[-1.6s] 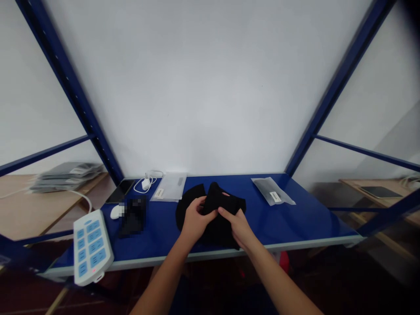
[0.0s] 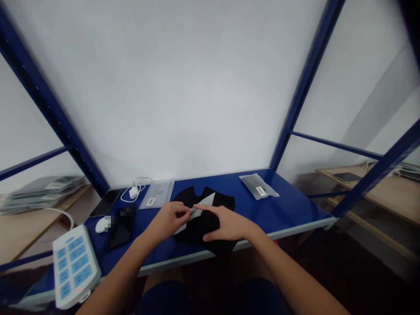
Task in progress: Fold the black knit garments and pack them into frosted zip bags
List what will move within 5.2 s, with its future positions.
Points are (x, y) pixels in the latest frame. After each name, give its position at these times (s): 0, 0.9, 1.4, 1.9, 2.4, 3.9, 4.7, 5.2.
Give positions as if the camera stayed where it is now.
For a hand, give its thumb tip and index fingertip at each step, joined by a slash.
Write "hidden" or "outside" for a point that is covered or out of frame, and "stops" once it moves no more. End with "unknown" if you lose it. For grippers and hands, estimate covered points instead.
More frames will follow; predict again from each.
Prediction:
black knit garment: (209, 222) (236, 236) (215, 227) (211, 230) (213, 224) (199, 224) (195, 218) (198, 221)
frosted zip bag: (199, 209) (196, 217) (194, 212) (195, 217) (193, 216) (192, 207) (192, 203) (200, 219)
left hand: (190, 210)/(193, 217) (188, 213)/(187, 224) (202, 222)/(203, 231) (204, 236)/(209, 235) (210, 239)/(212, 228) (186, 225)/(187, 221) (179, 214)/(182, 211) (182, 220)/(191, 213)
right hand: (209, 243)/(198, 206) (233, 215)/(225, 207) (213, 210)/(212, 206) (212, 214)/(214, 208) (212, 217)/(216, 211) (206, 227)/(210, 218) (208, 206)/(205, 202) (213, 215)/(212, 215)

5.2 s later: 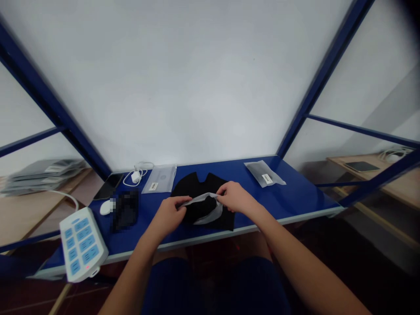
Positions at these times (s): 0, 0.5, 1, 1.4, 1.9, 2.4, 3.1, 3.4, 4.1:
black knit garment: (202, 208) (208, 211) (206, 200) (209, 203) (209, 203) (205, 198) (211, 200) (212, 205) (207, 202)
frosted zip bag: (204, 208) (208, 214) (208, 208) (210, 212) (209, 209) (206, 205) (211, 204) (212, 204) (207, 204)
left hand: (185, 207)/(195, 199) (191, 219)/(196, 211) (187, 203)/(194, 196) (196, 205)/(199, 201) (193, 201)/(200, 193) (195, 206)/(188, 201) (209, 210)/(215, 201) unknown
right hand: (217, 202)/(217, 202) (224, 202)/(223, 203) (225, 196)/(221, 192) (223, 195)/(229, 199) (223, 196)/(222, 191) (221, 190)/(221, 189) (223, 199)/(219, 203) (225, 194)/(220, 197) (228, 190)/(225, 191)

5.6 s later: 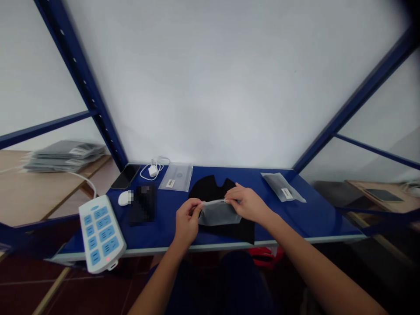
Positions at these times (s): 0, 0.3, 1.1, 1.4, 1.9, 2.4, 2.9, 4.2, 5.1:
black knit garment: (219, 214) (223, 215) (221, 215) (219, 215) (265, 187) (265, 182) hidden (275, 180) (275, 180)
black knit garment: (217, 194) (217, 194) (217, 194) (217, 194) (217, 194) (217, 194) (217, 194) (222, 210) (229, 203)
frosted zip bag: (219, 213) (223, 213) (221, 214) (219, 213) (264, 186) (264, 182) (265, 175) (275, 180) (275, 180)
left hand: (203, 204)/(205, 205) (205, 204)/(206, 205) (208, 205)/(209, 207) (206, 205)/(206, 202) (211, 219)/(214, 211) (212, 218)/(214, 211) (215, 223)/(215, 214) (198, 214)/(196, 205) (224, 208)/(223, 197)
right hand: (230, 200)/(227, 205) (234, 202)/(231, 208) (245, 202)/(242, 207) (240, 206)/(234, 204) (287, 194)/(284, 188) (264, 184)/(265, 177) (263, 179)/(265, 169) (235, 202)/(229, 201) (231, 184)/(222, 185)

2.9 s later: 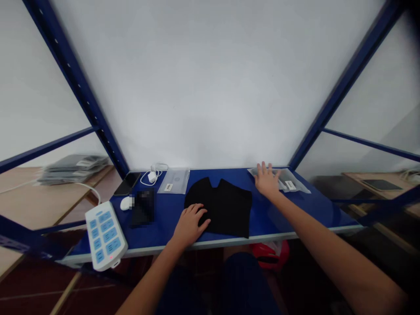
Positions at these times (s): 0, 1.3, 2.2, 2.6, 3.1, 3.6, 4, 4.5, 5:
black knit garment: (220, 207) (215, 208) (221, 201) (223, 203) (216, 207) (234, 216) (237, 221) (232, 219) (212, 180)
frosted zip bag: (256, 173) (266, 178) stops
left hand: (209, 220)/(208, 213) (192, 213)/(190, 205) (214, 206)/(214, 196) (221, 211)/(221, 207) (205, 206)/(206, 200) (223, 225)/(235, 213) (237, 234)/(239, 223) (233, 216)/(229, 210) (211, 179)/(208, 177)
right hand: (254, 177)/(256, 168) (225, 200)/(220, 199) (223, 183)/(213, 185) (232, 188)/(221, 189) (217, 193)/(210, 193) (247, 215)/(235, 210) (249, 228)/(241, 223) (243, 218)/(239, 214) (216, 172)/(215, 169)

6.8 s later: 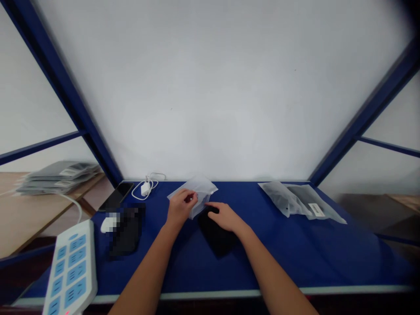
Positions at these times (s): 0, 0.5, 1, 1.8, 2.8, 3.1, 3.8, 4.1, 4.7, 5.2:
black knit garment: (217, 230) (222, 212) (218, 212) (220, 200) (214, 203) (217, 198) (213, 200) (217, 199) (215, 199) (208, 202)
frosted zip bag: (196, 193) (191, 199) (198, 198) (207, 194) (195, 194) (209, 185) (211, 183) (215, 183) (215, 184) (209, 188)
left hand: (197, 195)/(198, 196) (202, 202)/(203, 204) (209, 205)/(211, 208) (219, 205)/(220, 208) (213, 202)/(214, 201) (212, 204)/(212, 198) (204, 197)/(206, 194) (207, 201)/(215, 195) (209, 200)/(214, 195) (197, 196)/(201, 194)
right hand: (211, 213)/(204, 204) (221, 201)/(215, 195) (217, 197)/(220, 195) (223, 193)/(227, 193) (210, 203)/(215, 196) (219, 196)/(226, 193) (217, 195)/(224, 196) (222, 195)/(228, 197) (221, 194)/(225, 199) (216, 203)/(216, 190)

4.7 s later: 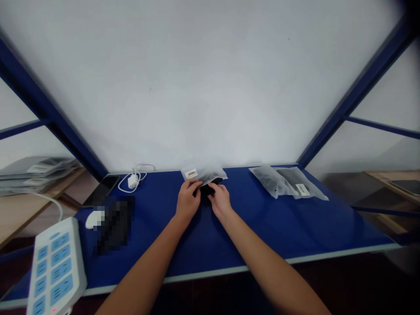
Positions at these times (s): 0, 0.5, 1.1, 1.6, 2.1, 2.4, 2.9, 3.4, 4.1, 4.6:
black knit garment: (205, 187) (198, 191) (200, 192) (199, 191) (193, 188) (199, 186) (203, 184) (213, 201) (206, 223) (199, 214)
frosted zip bag: (204, 172) (198, 176) (200, 178) (199, 181) (195, 183) (200, 181) (202, 181) (212, 201) (208, 226) (201, 215)
left hand: (199, 188)/(204, 183) (187, 185)/(191, 183) (190, 197)/(195, 183) (188, 187)/(192, 180) (179, 188)/(184, 182) (185, 189)/(193, 179) (187, 194)/(197, 181) (206, 197)/(209, 187) (200, 190)/(200, 194) (190, 181)/(188, 185)
right hand: (211, 182)/(216, 186) (207, 191)/(207, 178) (213, 193)/(206, 186) (213, 189)/(209, 186) (206, 193)/(200, 188) (213, 188)/(209, 183) (218, 185)/(217, 179) (217, 183)/(217, 179) (205, 193)/(204, 193) (210, 197)/(212, 199)

